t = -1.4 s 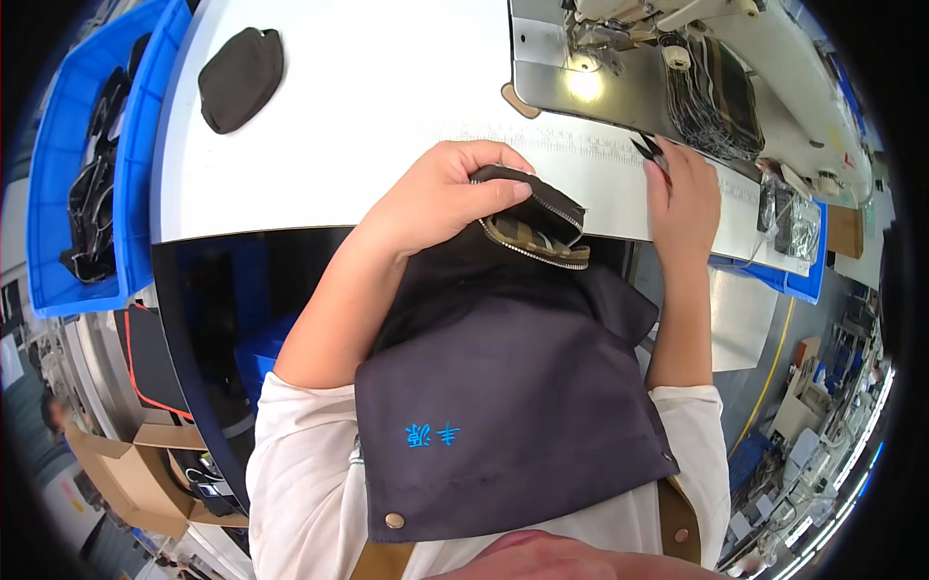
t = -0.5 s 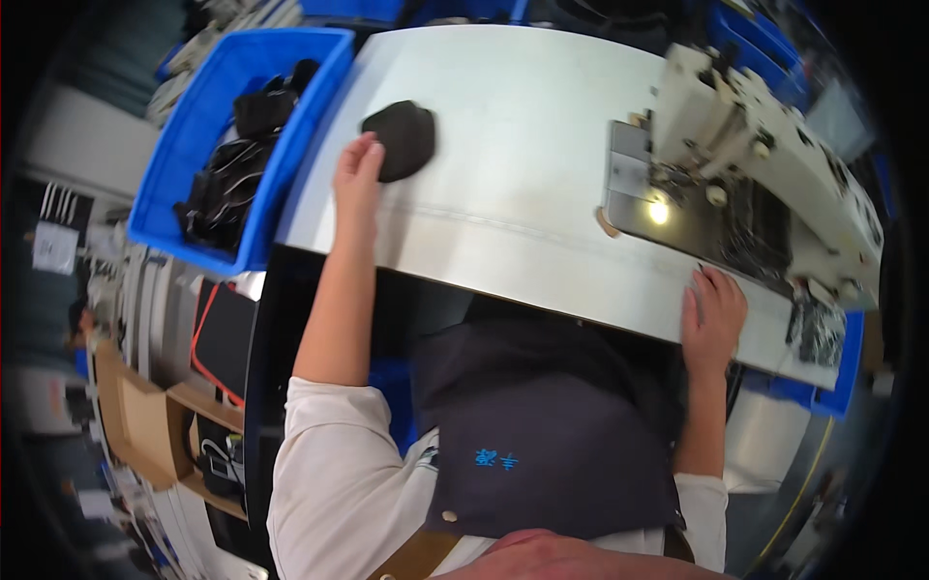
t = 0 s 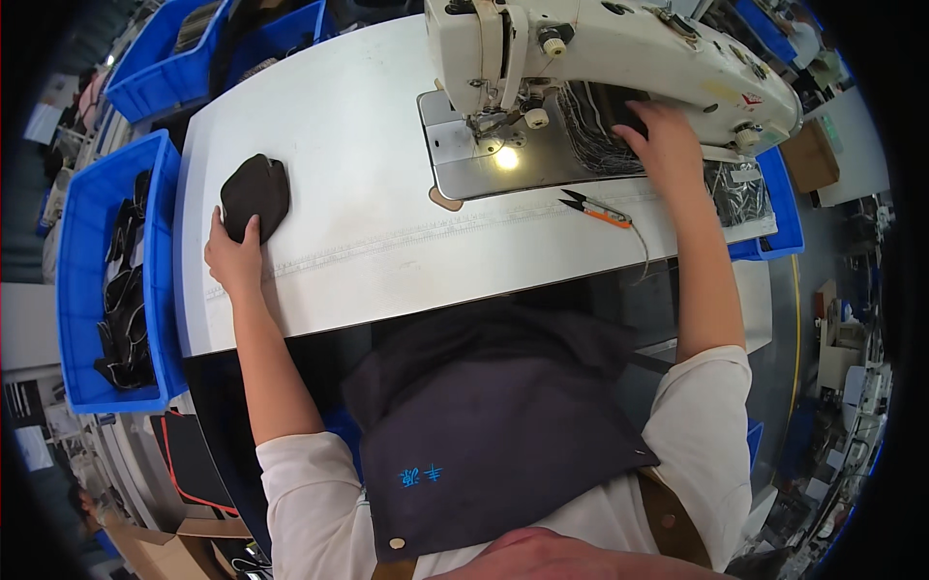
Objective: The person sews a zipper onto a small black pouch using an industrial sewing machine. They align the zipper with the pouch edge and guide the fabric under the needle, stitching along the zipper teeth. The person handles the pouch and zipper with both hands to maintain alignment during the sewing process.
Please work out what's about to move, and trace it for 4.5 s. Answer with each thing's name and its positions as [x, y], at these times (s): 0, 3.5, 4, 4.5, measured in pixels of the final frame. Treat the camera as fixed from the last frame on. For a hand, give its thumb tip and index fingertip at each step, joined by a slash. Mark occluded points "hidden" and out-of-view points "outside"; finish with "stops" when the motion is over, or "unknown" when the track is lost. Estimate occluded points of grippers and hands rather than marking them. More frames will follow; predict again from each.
plaid fabric panel: [621, 110] [449, 228] stops
right hand: [630, 118]/[632, 110] [503, 227]/[488, 205] [455, 282]/[453, 225] [440, 237]/[451, 179]

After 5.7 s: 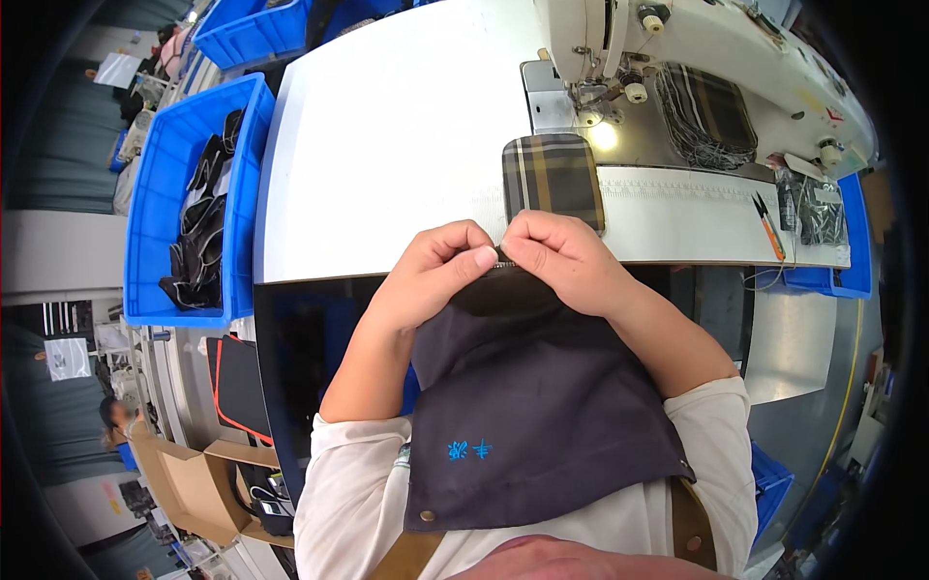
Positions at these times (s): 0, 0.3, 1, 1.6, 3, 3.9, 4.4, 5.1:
black zippered pouch: [504, 286] [527, 280] [499, 274] [518, 266] [528, 188] stops
left hand: [484, 248]/[488, 266] [488, 264]/[484, 277] [409, 243]/[463, 232] [496, 221]/[503, 209] [559, 144]/[549, 144] [543, 141]/[538, 131] [548, 142]/[543, 133] [553, 142]/[545, 128]
right hand: [505, 244]/[514, 263] [544, 213]/[550, 244] [534, 288]/[516, 276] [539, 277]/[537, 268] [581, 200]/[575, 186] [582, 219]/[583, 204] [583, 217]/[583, 203] [590, 218]/[583, 202]

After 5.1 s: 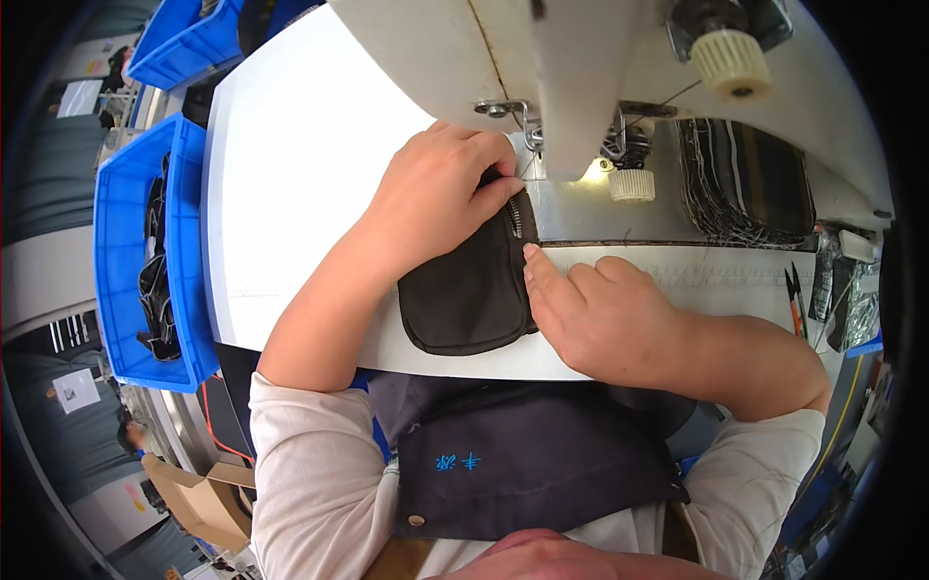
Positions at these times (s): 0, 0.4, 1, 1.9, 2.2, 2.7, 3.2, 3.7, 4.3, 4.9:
black zippered pouch: [467, 270] [475, 204] [476, 175] [474, 154] [472, 154] [474, 159] [474, 155] [471, 138] [479, 124] [478, 121]
left hand: [511, 187]/[499, 165] [513, 111]/[530, 95] [518, 228]/[539, 176] [514, 232]/[534, 170] [507, 222]/[527, 174] [517, 212]/[536, 178] [516, 208]/[538, 176] [515, 186]/[529, 160] [524, 170]/[515, 145] [514, 170]/[528, 141]
right hand: [556, 301]/[548, 279] [579, 234]/[551, 197] [571, 210]/[557, 191] [556, 242]/[554, 219] [555, 268]/[547, 228] [559, 264]/[544, 238] [554, 269]/[539, 240] [544, 266]/[534, 221] [558, 176]/[559, 158] [560, 171]/[553, 160]

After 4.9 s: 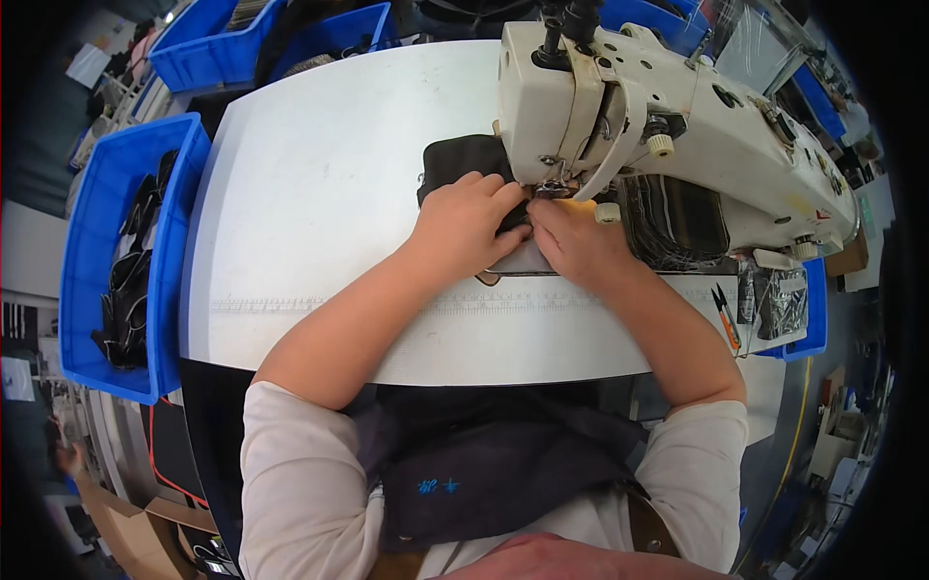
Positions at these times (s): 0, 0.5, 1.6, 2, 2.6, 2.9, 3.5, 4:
black zippered pouch: [479, 180] [477, 179] [472, 196] [475, 192] [470, 188] [470, 189] [468, 189] [462, 188]
left hand: [500, 221]/[515, 199] [504, 218]/[514, 196] [500, 230]/[516, 222] [502, 229]/[512, 221] [498, 219]/[512, 209] [501, 218]/[511, 208] [505, 215]/[507, 208] [506, 208]/[507, 200]
right hand: [536, 224]/[532, 215] [532, 226]/[536, 222] [537, 283]/[521, 248] [535, 280]/[519, 248] [538, 265]/[524, 232] [538, 267]/[516, 235] [537, 270]/[513, 230] [542, 261]/[519, 221]

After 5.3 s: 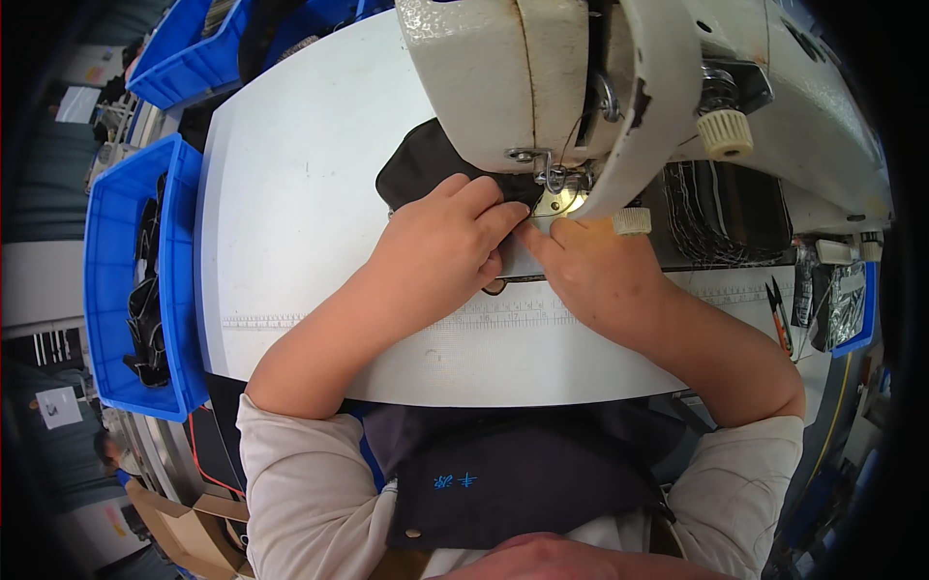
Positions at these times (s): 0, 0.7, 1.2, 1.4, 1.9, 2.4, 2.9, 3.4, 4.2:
black zippered pouch: [459, 181] [458, 173] [456, 173] [459, 183] [459, 185] [454, 188] [453, 198] [458, 209] [461, 212]
left hand: [485, 250]/[513, 208] [504, 250]/[523, 216] [502, 235]/[514, 214] [504, 192]/[507, 183] [498, 183]/[502, 168] [501, 217]/[519, 199] [514, 229]/[527, 200] [507, 272]/[524, 207] [506, 272]/[531, 203]
right hand: [561, 257]/[535, 228] [554, 262]/[541, 237] [556, 262]/[542, 235] [554, 261]/[541, 230] [552, 258]/[539, 226] [549, 263]/[536, 233] [559, 262]/[541, 232] [571, 276]/[544, 242] [569, 281]/[544, 247]

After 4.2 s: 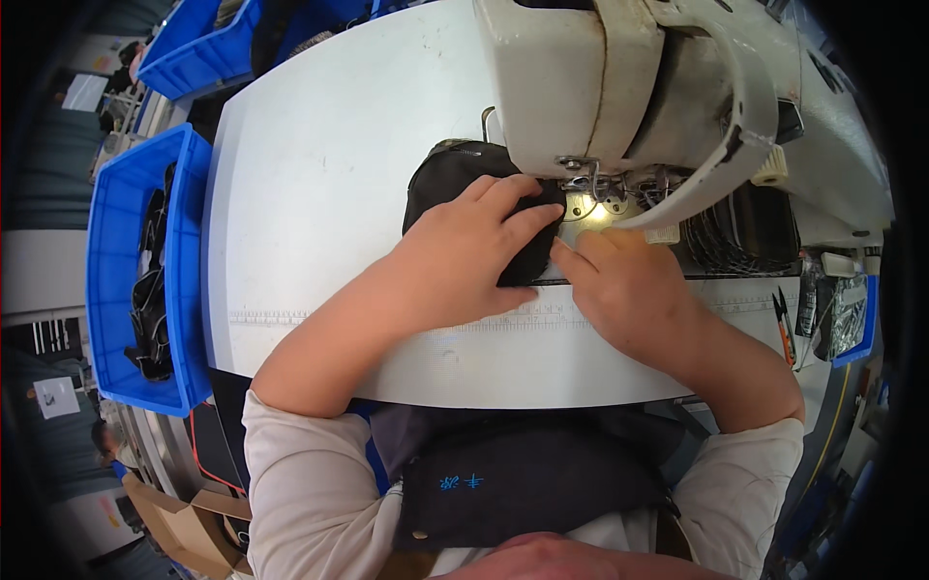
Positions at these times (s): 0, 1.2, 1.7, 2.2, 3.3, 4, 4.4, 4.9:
black zippered pouch: [483, 213] [484, 218] [480, 213] [482, 195] [492, 184] stops
left hand: [526, 274]/[553, 207] [517, 269]/[550, 235] [519, 272]/[557, 232] [530, 245]/[554, 202] [531, 217]/[549, 183] [542, 212]/[557, 180] [545, 205]/[551, 180] [545, 210]/[546, 183]
right hand: [587, 285]/[564, 251] [564, 318]/[552, 276] [563, 316]/[550, 277] [569, 284]/[556, 248] [574, 219]/[580, 214] [575, 210]/[586, 208] [573, 206]/[581, 199] [573, 209]/[582, 207]

